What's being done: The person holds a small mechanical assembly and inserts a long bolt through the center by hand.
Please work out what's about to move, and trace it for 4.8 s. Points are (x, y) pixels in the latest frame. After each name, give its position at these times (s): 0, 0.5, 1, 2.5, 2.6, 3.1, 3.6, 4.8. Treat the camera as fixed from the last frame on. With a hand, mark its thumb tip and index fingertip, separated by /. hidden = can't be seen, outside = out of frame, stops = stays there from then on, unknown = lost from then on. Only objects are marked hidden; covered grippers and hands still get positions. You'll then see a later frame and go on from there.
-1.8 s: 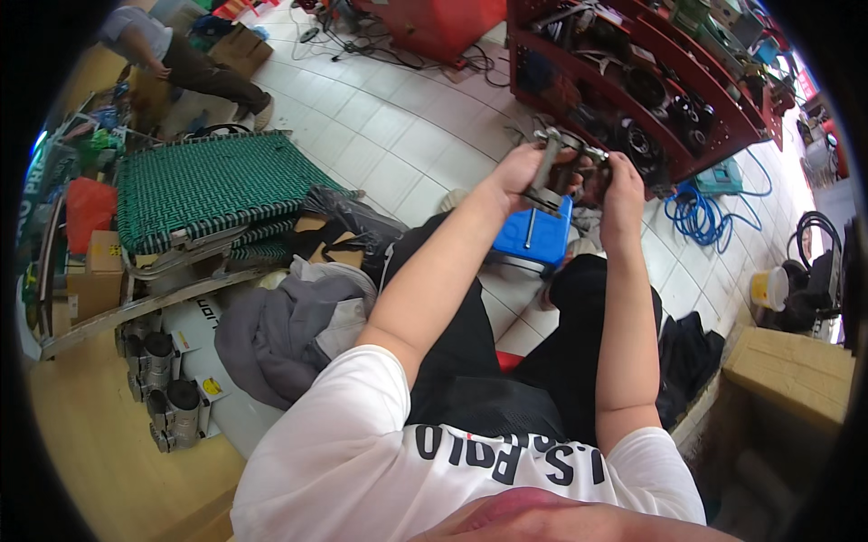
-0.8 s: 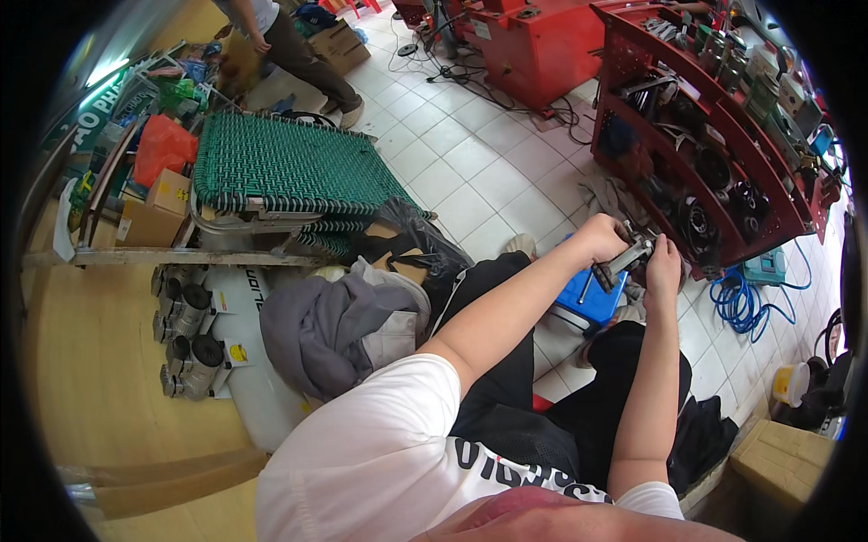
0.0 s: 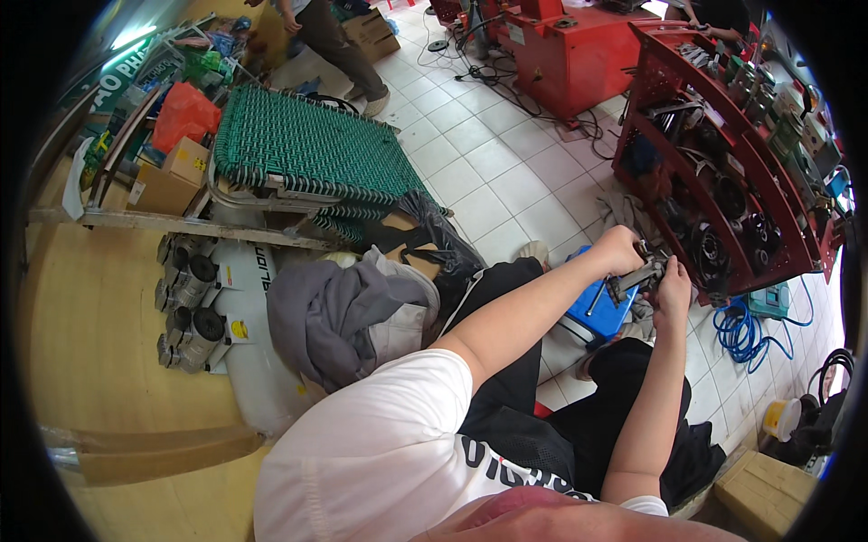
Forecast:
metal cage assembly with sprocket and ring: (637, 274) (642, 272) (650, 262) (634, 245) (635, 243) (639, 236) (665, 240) (652, 235)
left hand: (644, 267)/(639, 258) (646, 263)/(647, 252) (655, 253)/(650, 243) (638, 238)/(639, 240) (636, 235)/(639, 239) (631, 210)/(639, 225) (670, 262)/(661, 216) (663, 248)/(663, 239)
right hand: (673, 256)/(663, 259) (676, 256)/(664, 259) (687, 245)/(673, 246) (677, 239)/(667, 240) (676, 239)/(666, 238) (680, 238)/(668, 236) (705, 249)/(693, 247) (691, 248)/(681, 246)

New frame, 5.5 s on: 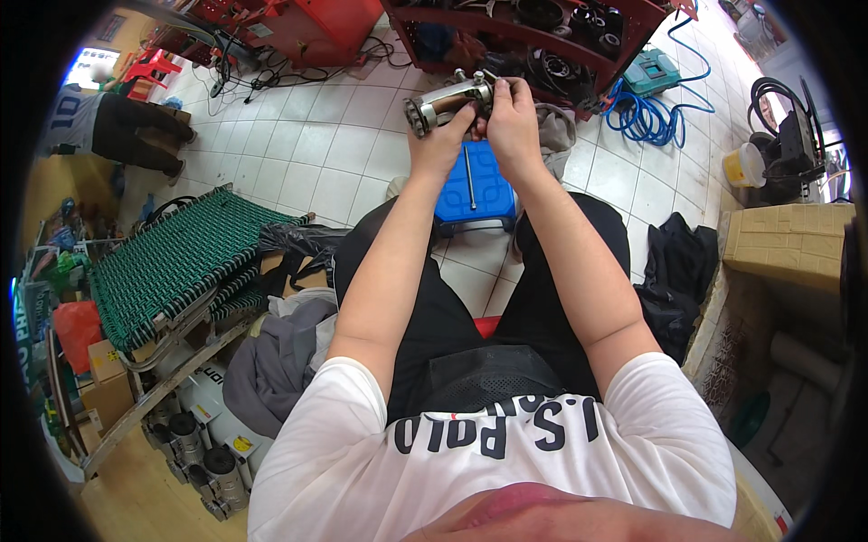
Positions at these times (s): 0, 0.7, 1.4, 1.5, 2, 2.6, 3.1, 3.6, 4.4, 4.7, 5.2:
metal cage assembly with sprocket and ring: (449, 104) (419, 97) (385, 122) (378, 129) (341, 175) (345, 179) (370, 158) (389, 146) (395, 133) (394, 126) (407, 121)
silver hex bolt: hidden (483, 72) (432, 111) (422, 117) (380, 171) (386, 173) (409, 153) (431, 139) (436, 121) (435, 117) (448, 118)
left hand: (474, 106)/(475, 96) (428, 101)/(441, 90) (395, 107)/(417, 80) (393, 110)/(405, 83) (352, 136)/(335, 149) (347, 146)/(335, 155) (367, 134)/(361, 131) (386, 147)/(388, 115) (399, 124)/(396, 97) (398, 115)/(404, 94) (412, 113)/(421, 98)
right hand: (500, 81)/(490, 87) (491, 78)/(483, 81) (447, 117)/(441, 104) (441, 123)/(434, 109) (403, 180)/(392, 153) (399, 184)/(375, 152) (421, 145)/(420, 133) (436, 122)/(447, 141) (445, 112)/(464, 126) (446, 118)/(451, 115) (456, 108)/(456, 127)

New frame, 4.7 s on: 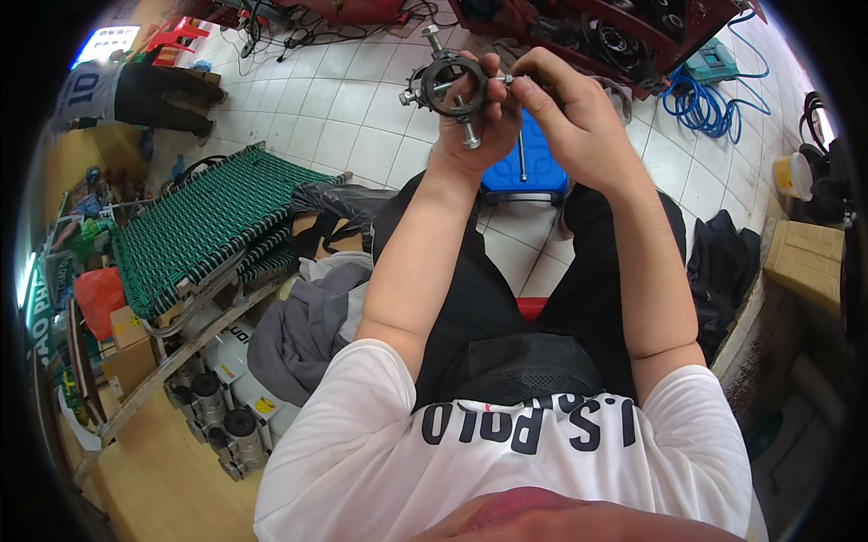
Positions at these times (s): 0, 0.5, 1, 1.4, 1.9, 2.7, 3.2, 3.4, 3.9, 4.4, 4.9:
metal cage assembly with sprocket and ring: (449, 87) (464, 82) (449, 76) (457, 76) (460, 72) (463, 74) (468, 77) (464, 75) (461, 74) (464, 71) (468, 67)
silver hex bolt: (502, 80) (514, 83) (508, 71) (509, 76) (512, 74) (513, 74) (518, 77) (517, 75) (517, 73) (518, 73) (517, 65)
left hand: (453, 74)/(462, 51) (471, 73)/(483, 57) (455, 69)/(470, 48) (460, 69)/(473, 49) (463, 67)/(489, 48) (463, 72)/(488, 53) (467, 72)/(498, 52) (466, 71)/(496, 51) (462, 71)/(493, 51) (468, 71)/(495, 50) (477, 65)/(503, 49)

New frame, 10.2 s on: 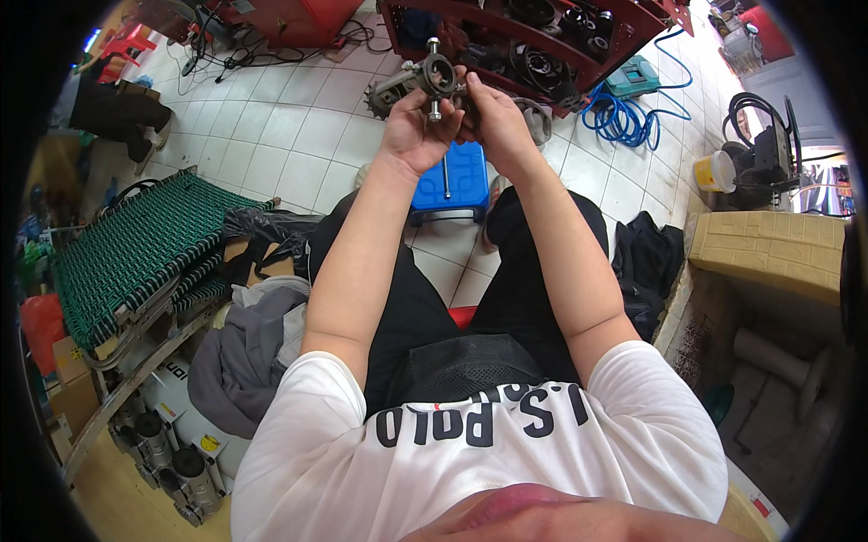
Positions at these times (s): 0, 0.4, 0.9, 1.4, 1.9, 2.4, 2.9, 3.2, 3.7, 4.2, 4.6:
metal cage assembly with sprocket and ring: (412, 85) (410, 84) (408, 84) (410, 85) (413, 86) (410, 84) (411, 85) (423, 79) (441, 88) (427, 79) (399, 80)
left hand: (423, 83)/(451, 69) (414, 84)/(449, 66) (411, 86)/(449, 65) (415, 84)/(448, 66) (420, 83)/(453, 66) (422, 82)/(458, 69) (426, 84)/(457, 71) (443, 80)/(462, 75) (468, 94)/(470, 89) (450, 85)/(455, 82) (418, 76)/(437, 73)
right hand: (466, 79)/(452, 94) (463, 83)/(453, 95) (461, 84)/(452, 91) (462, 80)/(453, 94) (465, 78)/(454, 99) (463, 84)/(450, 97) (465, 79)/(449, 99) (466, 88)/(461, 108) (466, 89)/(461, 109) (470, 85)/(462, 109) (457, 87)/(448, 96)

